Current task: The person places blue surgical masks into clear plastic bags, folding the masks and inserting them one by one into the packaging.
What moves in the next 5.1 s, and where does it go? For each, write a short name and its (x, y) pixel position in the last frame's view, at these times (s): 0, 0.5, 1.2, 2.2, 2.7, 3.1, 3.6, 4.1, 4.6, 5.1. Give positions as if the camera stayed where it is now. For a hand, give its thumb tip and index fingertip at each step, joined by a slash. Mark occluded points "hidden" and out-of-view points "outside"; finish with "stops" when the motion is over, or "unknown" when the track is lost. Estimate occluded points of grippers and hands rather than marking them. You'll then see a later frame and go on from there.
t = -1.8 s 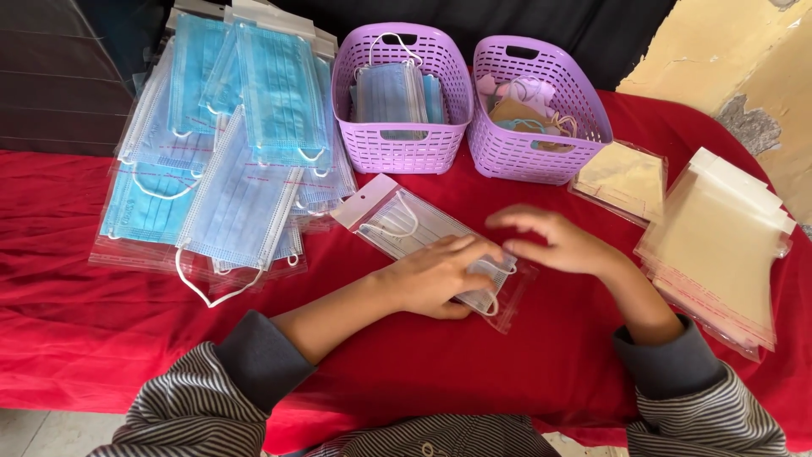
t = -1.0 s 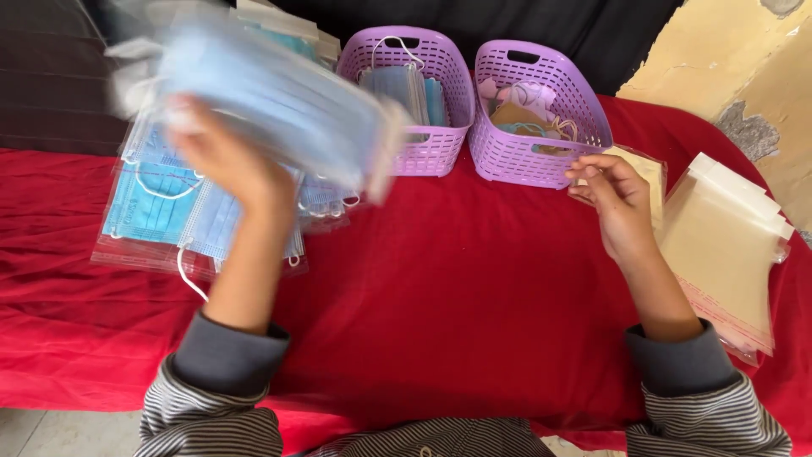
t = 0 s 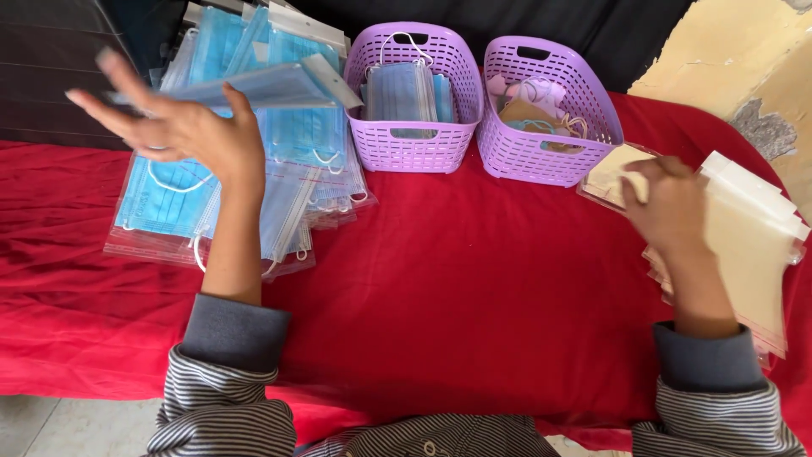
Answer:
blue surgical mask in clear packet: (239, 91) (205, 116) (184, 124) (155, 185) stops
clear plastic bag with white header: (736, 248) (724, 231) (712, 238) (459, 186) (427, 175) (435, 183) (410, 169) (409, 170) (404, 171) (397, 159)
light blue surgical mask: (400, 96) (400, 96) (400, 96) (400, 96) (400, 96) (400, 96) (400, 96) (401, 96) (417, 50) (527, 121)
left hand: (224, 99)/(109, 66) (269, 117)/(230, 90) (243, 119)/(211, 100) (421, 166)/(429, 160) (447, 195)/(425, 171) (451, 208)/(441, 195) (436, 198)/(424, 183) (446, 197)/(429, 189) (435, 197)/(422, 184) (426, 190)/(414, 179)
right hand: (629, 182)/(625, 167) (676, 247)/(716, 245) (693, 212)/(695, 211) (507, 224)/(516, 194) (498, 227)/(502, 220) (493, 225)/(493, 225) (475, 94)/(469, 86) (414, 134)/(438, 112) (451, 77)/(459, 54) (556, 103)/(537, 85)

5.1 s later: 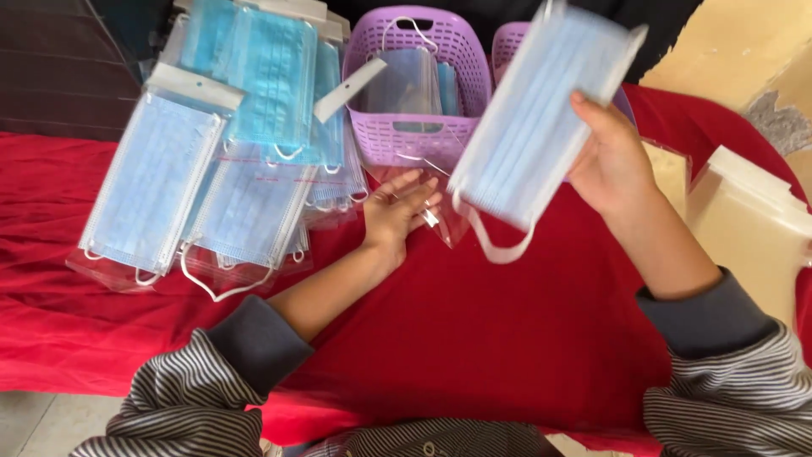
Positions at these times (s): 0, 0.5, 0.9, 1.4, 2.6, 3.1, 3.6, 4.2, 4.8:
clear plastic bag with white header: (406, 155) (408, 155) (406, 148) (413, 138) (421, 150) (441, 156) (453, 169) (437, 155) (442, 168)
light blue surgical mask: (546, 117) (553, 195) (548, 202) (529, 241) (487, 260) (493, 256) (500, 241) (506, 235) (488, 202)
left hand: (433, 185)/(420, 173) (430, 178)/(413, 171) (425, 168)/(409, 161) (415, 149)/(408, 142) (431, 165)/(410, 139) (438, 169)/(419, 139) (463, 192)/(437, 144) (473, 199)/(476, 194) (464, 193)/(462, 191)
right hand: (573, 96)/(552, 76) (585, 148)/(591, 133) (561, 176)/(603, 136) (525, 214)/(539, 182) (469, 231)/(477, 228) (473, 226)/(490, 239) (488, 201)/(500, 208) (504, 212)/(505, 204) (519, 248)/(517, 187)

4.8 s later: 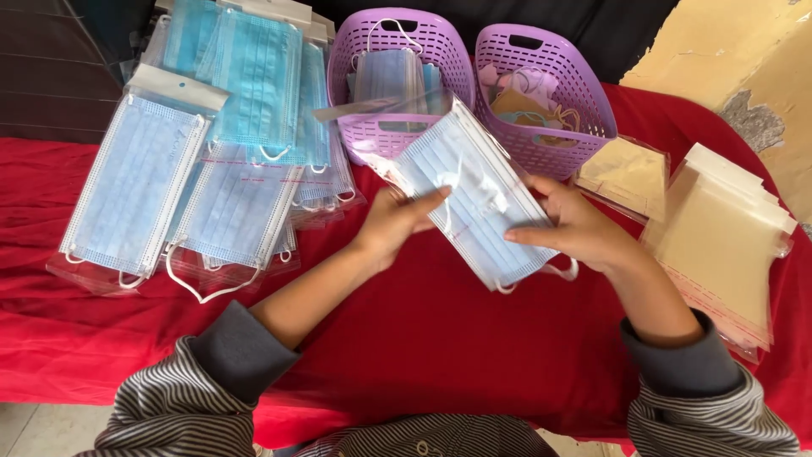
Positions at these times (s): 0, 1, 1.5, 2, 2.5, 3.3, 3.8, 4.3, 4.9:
clear plastic bag with white header: (429, 165) (418, 168) (476, 125) (405, 216) (409, 237) (412, 238) (412, 237) (411, 237) (408, 242)
light blue surgical mask: (473, 197) (430, 173) (480, 131) (415, 218) (415, 238) (419, 238) (420, 237) (418, 237) (414, 242)
left hand: (451, 189)/(449, 187) (479, 219)/(477, 221) (461, 192)/(462, 226) (475, 260)/(472, 233) (461, 249)/(465, 239) (467, 241)/(472, 233) (463, 244)/(469, 236) (464, 247)/(469, 238) (467, 286)/(477, 261)
right hand: (505, 241)/(502, 182) (487, 211)/(497, 194) (528, 188)/(541, 191) (472, 254)/(488, 257) (495, 231)/(498, 231) (482, 245)/(482, 236) (494, 257)/(484, 241) (487, 258)/(481, 246) (495, 245)/(479, 244)

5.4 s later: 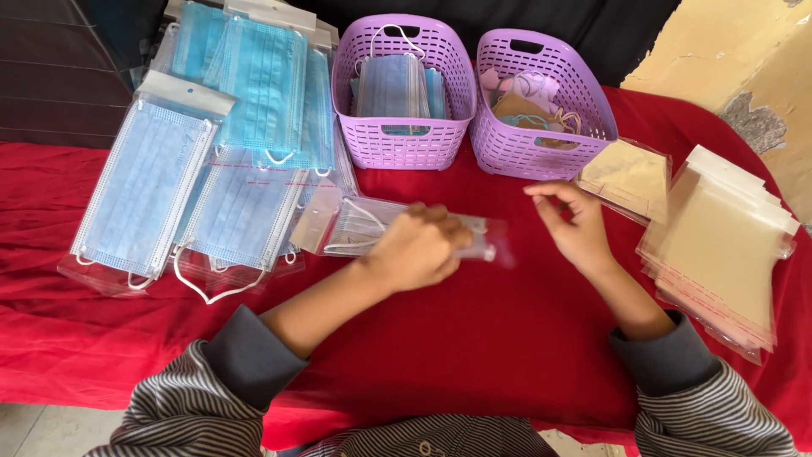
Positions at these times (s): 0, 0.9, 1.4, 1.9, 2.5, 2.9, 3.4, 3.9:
clear plastic bag with white header: (398, 231) (189, 75) (210, 118) (193, 102) (194, 112) stops
light blue surgical mask: (405, 231) (186, 76) (208, 119) (191, 102) (192, 114) stops
clear plastic bag with white header: (721, 245) (721, 245) (721, 245) (703, 230) (551, 207) (449, 212) (434, 193) (430, 180)
left hand: (455, 256)/(458, 245) (191, 84)/(139, 107) (298, 125)/(234, 92) (284, 124)/(203, 85) (400, 157)/(397, 161) (446, 213)/(451, 181) (424, 172)/(402, 129) (439, 196)/(419, 157)
right hand: (534, 200)/(526, 192) (546, 189)/(538, 185) (621, 186)/(622, 172) (657, 233)/(680, 226) (539, 220)/(542, 206) (478, 245)/(488, 193) (480, 237)/(475, 226) (494, 208)/(486, 202)

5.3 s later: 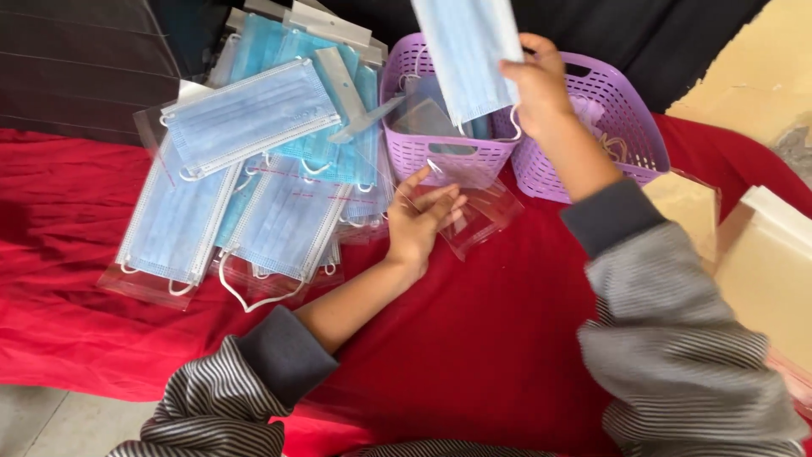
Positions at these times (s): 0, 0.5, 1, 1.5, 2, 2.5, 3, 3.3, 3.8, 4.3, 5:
clear plastic bag with white header: (431, 175) (438, 167) (459, 194) (459, 192) (462, 189) (455, 169) (454, 173) (466, 180) (484, 193) stops
light blue surgical mask: (467, 48) (500, 187) (528, 217) (580, 214) (595, 219) (546, 277) (549, 267) (532, 272) (529, 272) (520, 261) (512, 233)
left hand: (449, 196)/(430, 169) (441, 190)/(414, 165) (469, 217)/(452, 179) (461, 209)/(444, 175) (461, 207)/(443, 172) (448, 180)/(425, 152) (453, 181)/(430, 151) (471, 198)/(447, 153) (483, 211)/(468, 156) (479, 201)/(467, 181) (484, 212)/(480, 195)
right hand: (497, 66)/(515, 38) (545, 217)/(547, 201) (540, 188)/(541, 180) (592, 184)/(596, 178) (595, 201)/(604, 195) (545, 236)/(543, 217) (550, 224)/(554, 211) (526, 227)/(530, 213) (518, 231)/(516, 225) (528, 244)/(548, 209) (535, 255)/(559, 213)

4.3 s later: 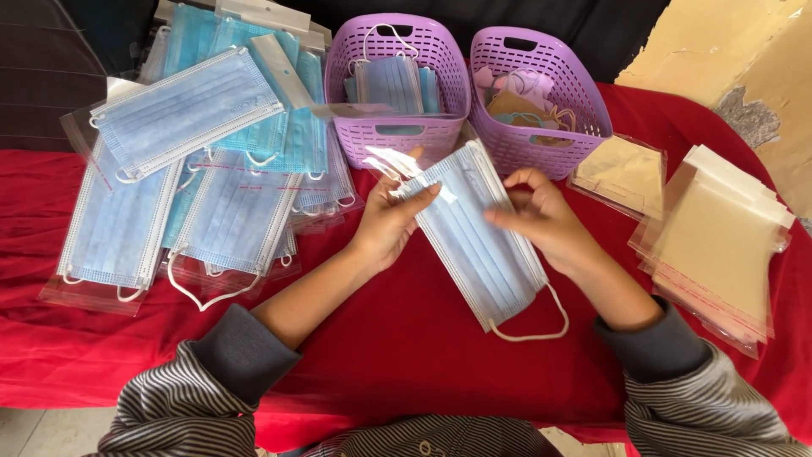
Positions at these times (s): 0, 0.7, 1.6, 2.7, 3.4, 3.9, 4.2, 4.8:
clear plastic bag with white header: (421, 165) (429, 167) (431, 162) (412, 152) (434, 163) (447, 164) (452, 155) (466, 160)
light blue surgical mask: (475, 234) (465, 208) (441, 173) (420, 155) (439, 168) (451, 170) (454, 162) (467, 165)
left hand: (434, 179)/(422, 161) (441, 190)/(437, 173) (457, 220)/(452, 211) (457, 201)/(458, 188) (464, 233)/(469, 224) (482, 264)/(453, 178) (473, 242)/(478, 228) (455, 229)/(463, 222)
right hand: (486, 218)/(504, 183) (494, 228)/(515, 185) (491, 221)/(518, 181) (488, 218)/(485, 218) (495, 214)/(499, 221) (497, 208)/(486, 205) (495, 204)/(478, 194) (488, 212)/(480, 213)

